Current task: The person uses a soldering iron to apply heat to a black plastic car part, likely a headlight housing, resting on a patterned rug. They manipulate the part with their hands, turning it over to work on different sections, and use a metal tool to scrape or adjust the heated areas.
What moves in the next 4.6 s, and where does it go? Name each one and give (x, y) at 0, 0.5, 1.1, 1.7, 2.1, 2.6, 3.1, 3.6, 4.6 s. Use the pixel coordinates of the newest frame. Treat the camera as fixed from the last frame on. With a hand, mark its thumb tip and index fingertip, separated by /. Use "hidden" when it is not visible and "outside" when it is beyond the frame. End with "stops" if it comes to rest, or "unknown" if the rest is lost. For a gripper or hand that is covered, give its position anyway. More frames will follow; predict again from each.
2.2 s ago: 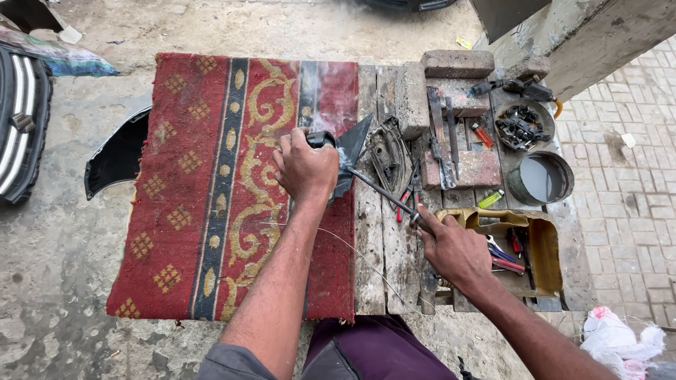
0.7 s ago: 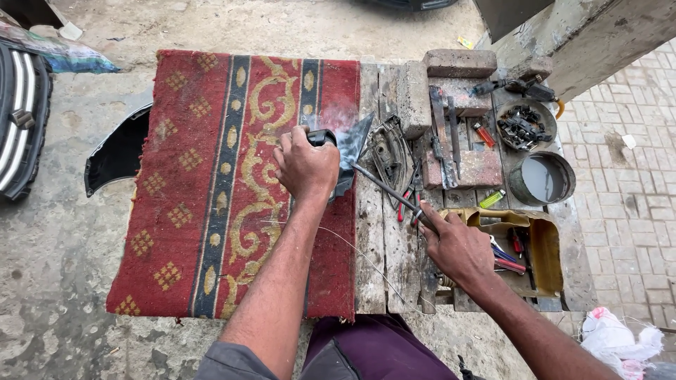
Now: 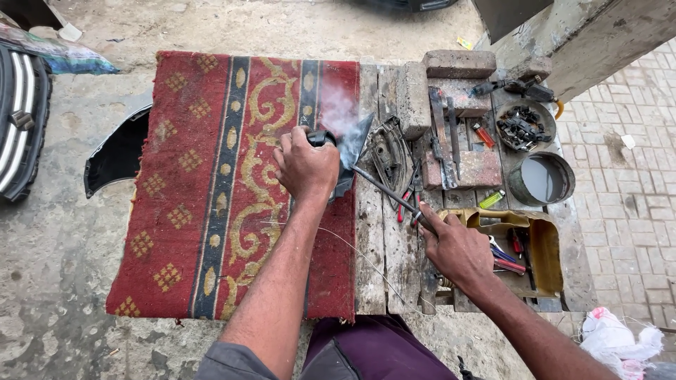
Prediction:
soldering iron with dark handle: (409, 207) (411, 204) (409, 204) (409, 205) (408, 206) (415, 195) (406, 226) stops
right hand: (423, 234)/(420, 211) (425, 231)/(423, 209) (423, 230)/(421, 208) (423, 232)/(420, 210) (422, 233)/(419, 211) (423, 225)/(423, 201) (423, 231)/(413, 232) (419, 231)/(409, 235) (418, 232)/(407, 238)

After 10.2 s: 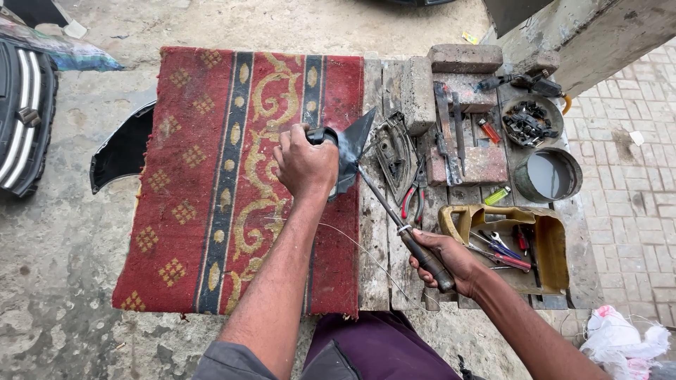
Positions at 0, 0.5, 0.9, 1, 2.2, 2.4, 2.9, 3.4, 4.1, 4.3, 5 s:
soldering iron with dark handle: (401, 226) (414, 217) (418, 207) (416, 204) (413, 195) (413, 199) (410, 208) (412, 208) (421, 204) (429, 199) (416, 225)
left hand: (322, 147)/(309, 131) (322, 148)/(309, 130) (326, 149)/(312, 131) (329, 149)/(313, 132) (334, 153)/(319, 132) (335, 154)/(320, 132) (335, 154)/(319, 132) (336, 152)/(320, 131) (334, 154)/(320, 132) (327, 151)/(313, 131) (323, 151)/(312, 132)
right hand: (415, 233)/(406, 241) (422, 243)/(425, 224) (432, 236)/(430, 212) (432, 234)/(430, 212) (429, 220)/(424, 202) (426, 222)/(421, 204) (422, 230)/(419, 209) (423, 231)/(420, 211) (428, 227)/(433, 211) (439, 220)/(442, 207) (428, 248)/(430, 234)

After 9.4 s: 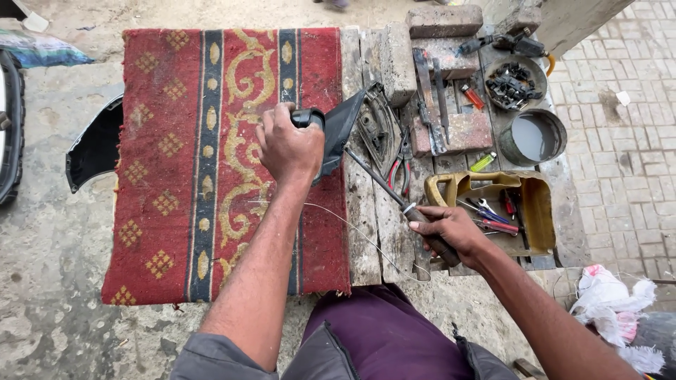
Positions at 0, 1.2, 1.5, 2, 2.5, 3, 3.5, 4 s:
soldering iron with dark handle: (406, 207) (397, 213) (393, 211) (396, 206) (400, 204) (400, 210) (426, 186) (456, 118)
left hand: (309, 131)/(294, 111) (311, 158)/(294, 131) (310, 159)/(293, 132) (313, 159)/(295, 132) (316, 160)/(297, 132) (315, 159)/(297, 132) (314, 158)/(299, 129) (324, 142)/(307, 116)
right hand: (414, 228)/(418, 210) (403, 235)/(408, 218) (399, 234)/(404, 217) (402, 231)/(408, 214) (406, 228)/(412, 210) (409, 232)/(412, 216) (434, 209)/(441, 195) (448, 136)/(455, 132)

